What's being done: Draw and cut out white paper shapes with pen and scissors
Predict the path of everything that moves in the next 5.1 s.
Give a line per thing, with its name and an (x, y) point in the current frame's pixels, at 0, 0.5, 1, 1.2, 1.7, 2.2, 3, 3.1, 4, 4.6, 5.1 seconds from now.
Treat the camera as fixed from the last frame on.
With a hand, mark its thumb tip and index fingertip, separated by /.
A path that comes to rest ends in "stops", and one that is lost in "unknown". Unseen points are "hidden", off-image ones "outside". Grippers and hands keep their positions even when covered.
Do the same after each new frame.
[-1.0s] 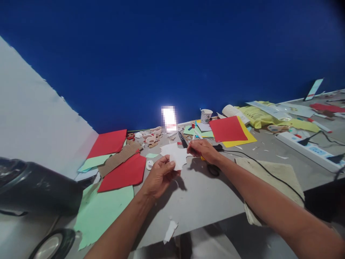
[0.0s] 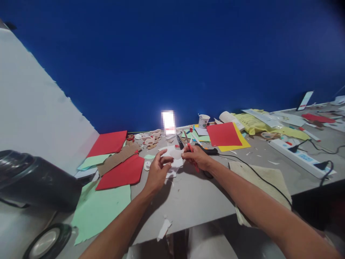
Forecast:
red craft knife: (190, 147) (194, 160) (199, 158) (190, 157) (181, 161) (181, 167) (183, 163) (184, 161) (184, 161) (182, 160) (178, 149)
small white paper cutout: (176, 160) (173, 157) (159, 153) (159, 153) (155, 152) (164, 157) (168, 161) (169, 160) (168, 161) (166, 159) (166, 158)
left hand: (172, 163)/(168, 153) (170, 159)/(166, 161) (158, 153)/(155, 155) (157, 152)/(154, 154) (157, 153)/(153, 154) (166, 157)/(163, 158) (167, 161)/(165, 160) (169, 161)/(166, 161) (164, 162)/(163, 156) (166, 161)/(163, 156) (166, 160)/(163, 152)
right hand: (181, 157)/(185, 155) (180, 155)/(181, 154) (191, 147)/(193, 152) (184, 156)/(187, 157) (179, 165)/(182, 162) (180, 156)/(182, 160) (180, 156)/(181, 156) (178, 158)/(179, 154) (188, 147)/(188, 150) (180, 163)/(184, 159) (181, 156)/(181, 154)

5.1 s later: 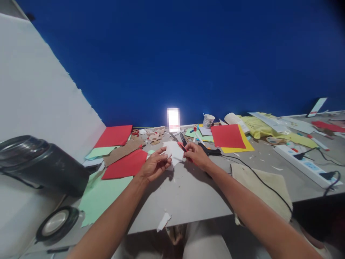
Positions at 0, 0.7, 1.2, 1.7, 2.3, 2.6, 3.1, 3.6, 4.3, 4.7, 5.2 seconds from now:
red craft knife: (182, 147) (178, 155) (176, 157) (177, 157) (177, 156) (178, 155) (192, 142) (184, 153) (185, 155) (184, 159) (185, 159)
small white paper cutout: (169, 155) (169, 153) (169, 154) (169, 154) (169, 154) (170, 153) (169, 154) (170, 158) (172, 157) (174, 158) (173, 160)
right hand: (184, 154)/(184, 152) (180, 154)/(181, 159) (179, 157)/(181, 162) (179, 157)/(182, 163) (179, 156)/(182, 162) (179, 155)/(183, 161) (188, 142)/(187, 150) (185, 158)/(186, 156) (187, 160)/(188, 156) (177, 161)/(177, 155) (180, 159)/(179, 160)

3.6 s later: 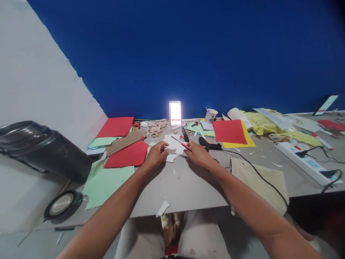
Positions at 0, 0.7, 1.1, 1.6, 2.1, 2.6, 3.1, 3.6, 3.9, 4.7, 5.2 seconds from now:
red craft knife: (185, 146) (186, 149) (185, 152) (186, 152) (184, 149) (180, 143) (182, 143) (181, 145) (181, 145) (196, 151) (196, 151)
left hand: (167, 152)/(169, 147) (168, 154)/(170, 144) (171, 155)/(172, 145) (168, 145)/(168, 147) (169, 149)/(167, 153) (134, 134)/(131, 131) (164, 141)/(166, 141) (184, 136)/(182, 136) (181, 138)/(181, 137) (182, 142)/(179, 142) (181, 151)/(177, 155)
right hand: (186, 151)/(187, 150) (187, 153)/(188, 150) (177, 154)/(178, 148) (180, 152)/(180, 152) (181, 153)/(180, 154) (182, 150)/(181, 152) (182, 154)/(184, 157) (184, 154)/(186, 157) (183, 155)/(185, 158) (183, 147)/(185, 150) (182, 151)/(182, 154)

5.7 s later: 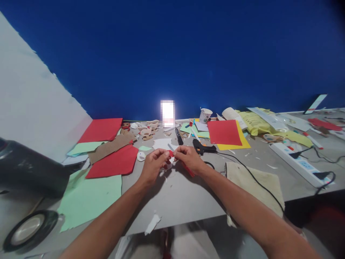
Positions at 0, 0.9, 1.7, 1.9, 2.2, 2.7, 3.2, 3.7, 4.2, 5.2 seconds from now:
black-handled scissors: (208, 165) (208, 165) (192, 159) (184, 154) (178, 152) (184, 143) (183, 146) (183, 146) (181, 147) (181, 148)
small red paper piece: (171, 154) (165, 153) (163, 153) (174, 161) (174, 161) (167, 155) (172, 157) (174, 157) (171, 157) (172, 160)
left hand: (170, 153)/(169, 156) (167, 150)/(163, 154) (167, 151)/(162, 154) (176, 160)/(171, 161) (175, 160)/(171, 161) (170, 154)/(164, 154) (175, 158)/(168, 154) (174, 158)/(171, 161) (173, 160)/(168, 163) (173, 157)/(171, 161)
right hand: (174, 155)/(175, 159) (195, 144)/(195, 147) (199, 164)/(199, 162) (188, 159)/(189, 158) (179, 158)/(180, 157) (178, 151)/(179, 147) (174, 156)/(177, 151) (174, 155)/(178, 151) (173, 156)/(176, 152) (173, 158)/(175, 154)

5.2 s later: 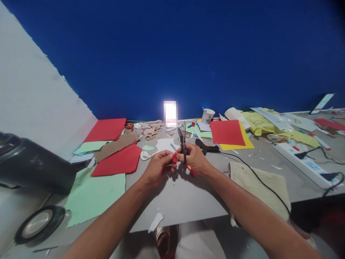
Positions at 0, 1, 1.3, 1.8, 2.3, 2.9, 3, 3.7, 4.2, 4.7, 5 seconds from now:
black-handled scissors: (184, 147) (184, 148) (180, 150) (181, 150) (180, 150) (182, 149) (182, 149) (186, 145) (174, 159) stops
small red paper piece: (175, 158) (175, 157) (173, 158) (174, 158) (173, 158) (172, 160) (174, 156) (168, 149) (163, 145) stops
left hand: (176, 155)/(174, 160) (178, 156)/(174, 161) (176, 155)/(172, 159) (176, 156)/(172, 159) (173, 155)/(170, 158) (176, 157)/(172, 160) (174, 154)/(173, 159) (168, 151)/(165, 155) (163, 147)/(160, 151) stops
right hand: (176, 157)/(178, 153) (176, 159)/(177, 155) (173, 161)/(175, 155) (174, 161)/(175, 157) (174, 162)/(175, 158) (175, 161)/(176, 157) (175, 161)/(177, 156) (177, 152)/(180, 152) (169, 168)/(177, 170) (170, 168)/(178, 171) (169, 167)/(179, 171)

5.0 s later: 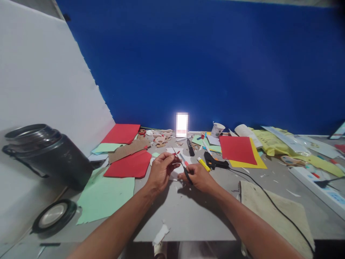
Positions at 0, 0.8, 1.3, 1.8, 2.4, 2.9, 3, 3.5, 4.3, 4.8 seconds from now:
black-handled scissors: (184, 168) (198, 156) (194, 159) (182, 170) stops
small red paper piece: (177, 154) (186, 165) (184, 166) (176, 159) stops
left hand: (176, 156)/(173, 159) (187, 170)/(184, 169) (185, 164)/(180, 166) (177, 158)/(174, 161) stops
right hand: (179, 176)/(188, 182) (187, 164)/(189, 162) (183, 167)/(186, 165) (176, 176)/(181, 186) (175, 178)/(185, 188) (175, 179)/(185, 188) (175, 179)/(186, 187) (176, 180)/(186, 188) (177, 180)/(187, 187) (178, 182)/(189, 188)

